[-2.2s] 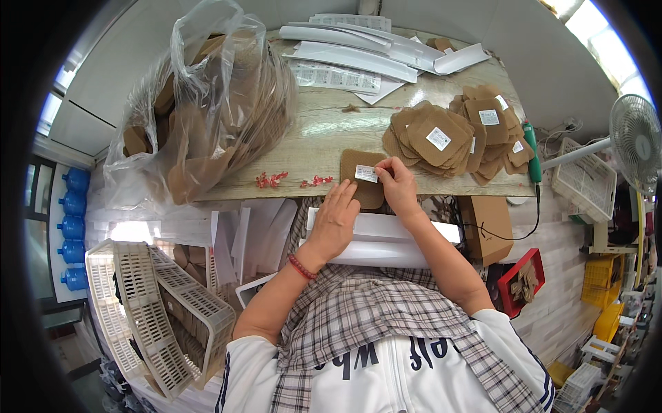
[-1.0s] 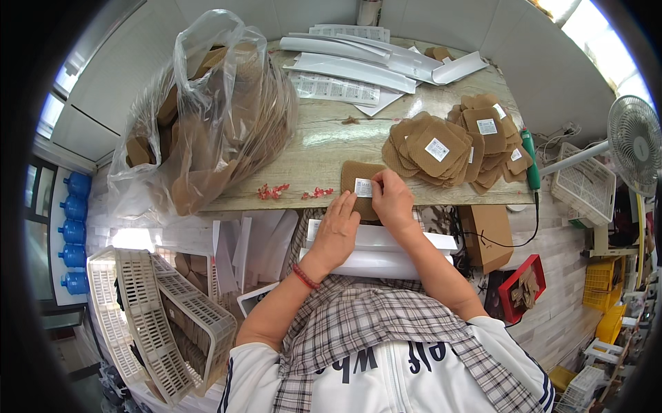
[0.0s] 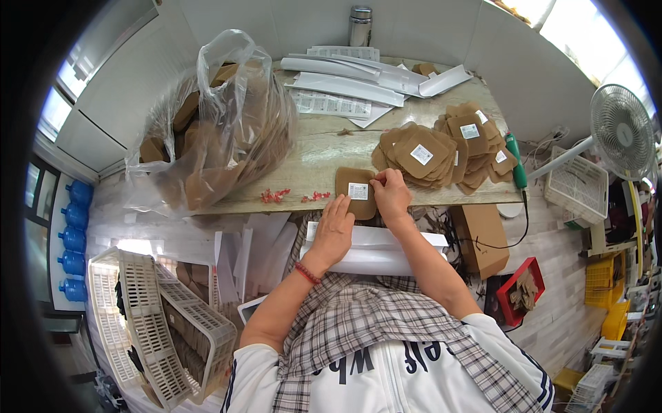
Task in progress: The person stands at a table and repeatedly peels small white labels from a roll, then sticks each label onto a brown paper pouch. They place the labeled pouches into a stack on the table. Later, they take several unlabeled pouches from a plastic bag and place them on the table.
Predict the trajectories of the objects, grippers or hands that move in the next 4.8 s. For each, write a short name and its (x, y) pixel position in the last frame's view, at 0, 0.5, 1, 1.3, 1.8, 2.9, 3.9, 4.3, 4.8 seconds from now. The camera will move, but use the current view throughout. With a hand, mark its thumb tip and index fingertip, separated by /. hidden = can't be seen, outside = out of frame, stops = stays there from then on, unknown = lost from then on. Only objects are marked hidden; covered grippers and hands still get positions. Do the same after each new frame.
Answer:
brown rounded pouch: (357, 192) (358, 191) (400, 155) (429, 147) stops
small white label: (358, 191) (357, 190) (400, 153) (431, 146) stops
small white label: hidden hidden hidden hidden hidden (345, 236) (366, 195) stops
left hand: (349, 223)/(348, 221) (350, 224)/(348, 224) (351, 225)/(348, 224) (353, 229)/(352, 229) (340, 233)/(339, 231) (335, 233)/(335, 232) (344, 222)/(344, 221) stops
right hand: (374, 181)/(380, 182) (366, 183)/(375, 170) (414, 150)/(424, 132) (381, 208)/(386, 184) (363, 238)/(357, 233) (358, 242)/(358, 240) (375, 193)/(377, 194) stops

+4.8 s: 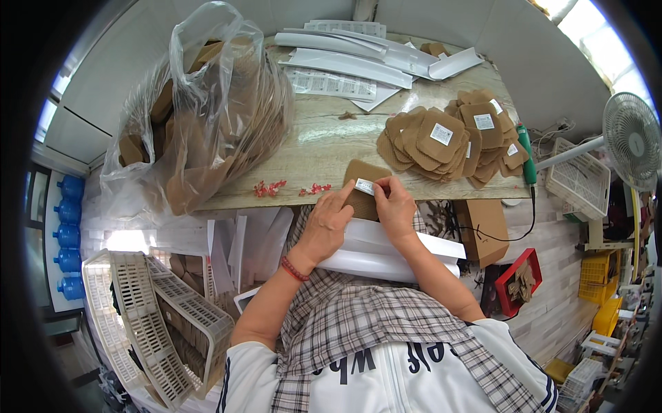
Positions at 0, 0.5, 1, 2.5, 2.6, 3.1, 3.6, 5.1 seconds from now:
brown rounded pouch: (365, 188) (364, 189) (364, 188) (427, 140) stops
small white label: (365, 187) (363, 189) (363, 188) (429, 140) stops
clear plastic bag of pouches: (202, 123) (202, 123) (202, 123) (202, 123) (196, 124) (208, 118) (190, 130) (194, 128)
left hand: (346, 217)/(346, 216) (347, 219)/(347, 218) (345, 219)/(346, 219) (143, 133)/(145, 122) (160, 127)/(160, 114) (193, 134)/(182, 101) (186, 187)/(188, 181) (203, 232)/(202, 222)
right hand: (375, 186)/(379, 186) (374, 187)/(379, 187) (377, 185)/(383, 175) (375, 224)/(374, 215) (371, 228)/(369, 221) (369, 233)/(368, 228) (351, 227)/(340, 207) (205, 159)/(197, 127)

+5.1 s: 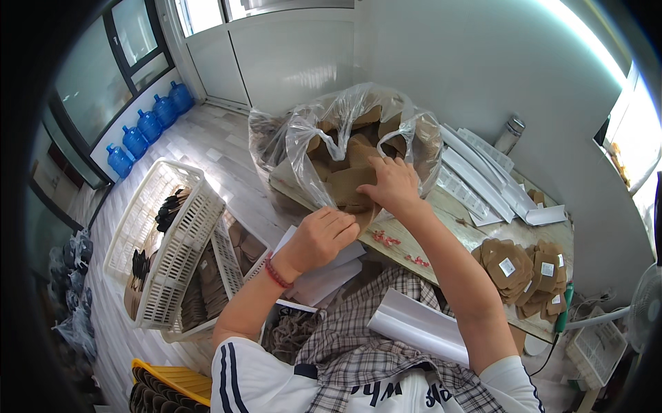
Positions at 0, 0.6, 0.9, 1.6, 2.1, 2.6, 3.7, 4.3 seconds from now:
brown rounded pouch: (364, 160) (431, 192) (448, 254) (439, 258) stops
brown rounded pouch: (352, 196) (389, 265) (425, 257) (455, 276) (430, 242) (414, 234) stops
left hand: (344, 234)/(354, 228) (369, 279)/(381, 275) (405, 264)/(416, 259) (440, 288)/(450, 281) (407, 245)/(409, 244) (369, 202)/(374, 198) (296, 113)/(297, 107) (330, 132)/(317, 97)
right hand: (365, 186)/(374, 160) (457, 184)/(457, 180) (458, 259)/(460, 260) (460, 275)/(451, 271) (467, 267)/(452, 264) (389, 186)/(384, 174) (412, 185)/(409, 180) (400, 195)/(401, 195)

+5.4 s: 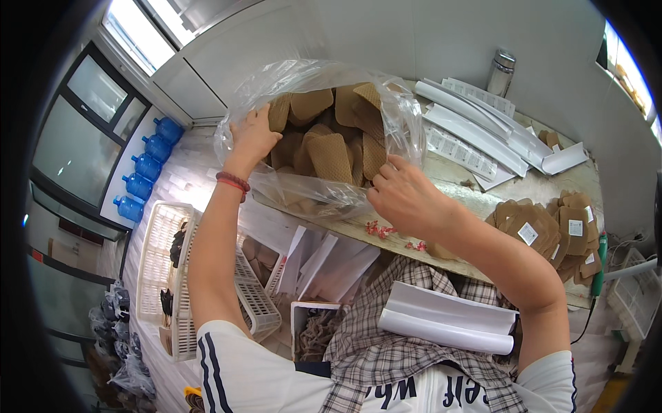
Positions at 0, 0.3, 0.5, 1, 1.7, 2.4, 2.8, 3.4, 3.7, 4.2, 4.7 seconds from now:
clear plastic bag of pouches: (326, 141) (325, 138) (324, 140) (322, 144) (313, 150) stops
small bunch of brown pouches: (329, 157) (329, 157) (329, 157) (329, 157) (301, 132) (292, 191) (291, 194) (281, 173) (279, 177) (267, 175) (267, 175)
thick stack of brown pouches: hidden hidden hidden hidden hidden (323, 151) (322, 148) (328, 112) (347, 140) (389, 138) (402, 136)
left hand: (276, 135)/(264, 103) (331, 160)/(335, 153) (328, 199)/(327, 200) (312, 187)/(310, 178) (301, 144)/(299, 121) (277, 189)/(273, 189) (279, 194)/(274, 196) (271, 176)/(266, 183) (271, 185)/(260, 176) (333, 177)/(333, 166) (343, 169)/(346, 149)
right hand: (387, 203)/(390, 199) (394, 212)/(394, 207) (390, 213)/(394, 210) (350, 164)/(361, 156) (321, 122)/(323, 121) (339, 211)/(339, 199) (327, 156)/(345, 130) (329, 111)/(342, 101) (358, 113)/(359, 121) (416, 124)/(395, 122) (427, 126)/(404, 121)

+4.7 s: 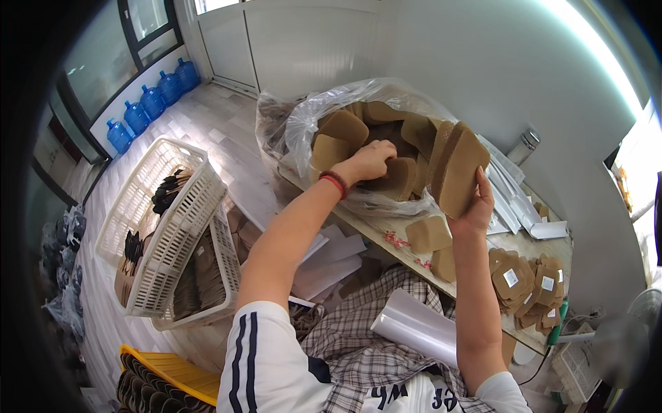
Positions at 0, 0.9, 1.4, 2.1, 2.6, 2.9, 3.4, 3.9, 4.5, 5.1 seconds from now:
clear plastic bag of pouches: (372, 150) (372, 150) (372, 150) (372, 150) (386, 147) (387, 145) (387, 142) (392, 141) stops
thick stack of brown pouches: (458, 169) (449, 168) (469, 160) (426, 132) (437, 139) (438, 142) (437, 126) (453, 126) (448, 128) (441, 126)
left hand: (383, 177)/(391, 161) (398, 166)/(397, 151) (373, 170)/(371, 155) (380, 132)/(388, 133) (414, 133)/(408, 133) (416, 129)/(414, 124) (441, 134)/(436, 114) (434, 120)/(441, 109) (411, 134)/(420, 126) (419, 163)/(428, 139)
right hand: (481, 170)/(463, 159) (471, 165)/(457, 157) (489, 158)/(474, 149) (399, 157)/(411, 152) (462, 156)/(463, 138) (467, 157)/(466, 148) (436, 147)/(466, 120) (458, 129)/(471, 122) (459, 127)/(472, 123) (439, 131)/(464, 118)

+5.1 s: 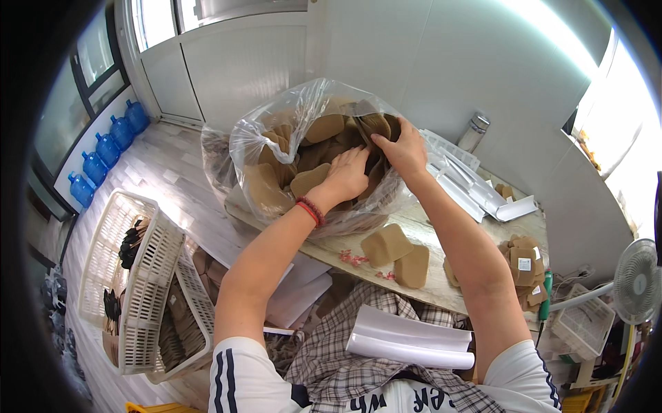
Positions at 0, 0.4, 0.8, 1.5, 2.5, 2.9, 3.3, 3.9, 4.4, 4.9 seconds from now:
clear plastic bag of pouches: (321, 159) (321, 159) (329, 158) (330, 147) stops
brown rounded pouch: (387, 245) (387, 245) (387, 245) (387, 245) (387, 245) (387, 245) (387, 245) (387, 245) (376, 234) (371, 244)
thin stack of brown pouches: (325, 128) (325, 128) (325, 128) (330, 111) (311, 92) (302, 88) (403, 234) (432, 266) (456, 270) (427, 260)
left hand: (360, 175)/(365, 148) (247, 219)/(248, 192) (313, 227)/(282, 201) (320, 131)/(326, 110) (297, 86)/(301, 86) (276, 99)/(281, 85) (378, 253)/(383, 236) (368, 252)/(369, 236) (376, 236)/(370, 230) (357, 241)/(352, 220)
right hand: (374, 138)/(400, 117) (382, 167)/(397, 137) (373, 233)/(392, 210) (380, 277)/(380, 260) (410, 305)/(410, 295) (404, 307)/(404, 298) (416, 260)/(410, 247) (443, 259)/(438, 256) (467, 266)/(461, 261) (439, 252)/(435, 252)

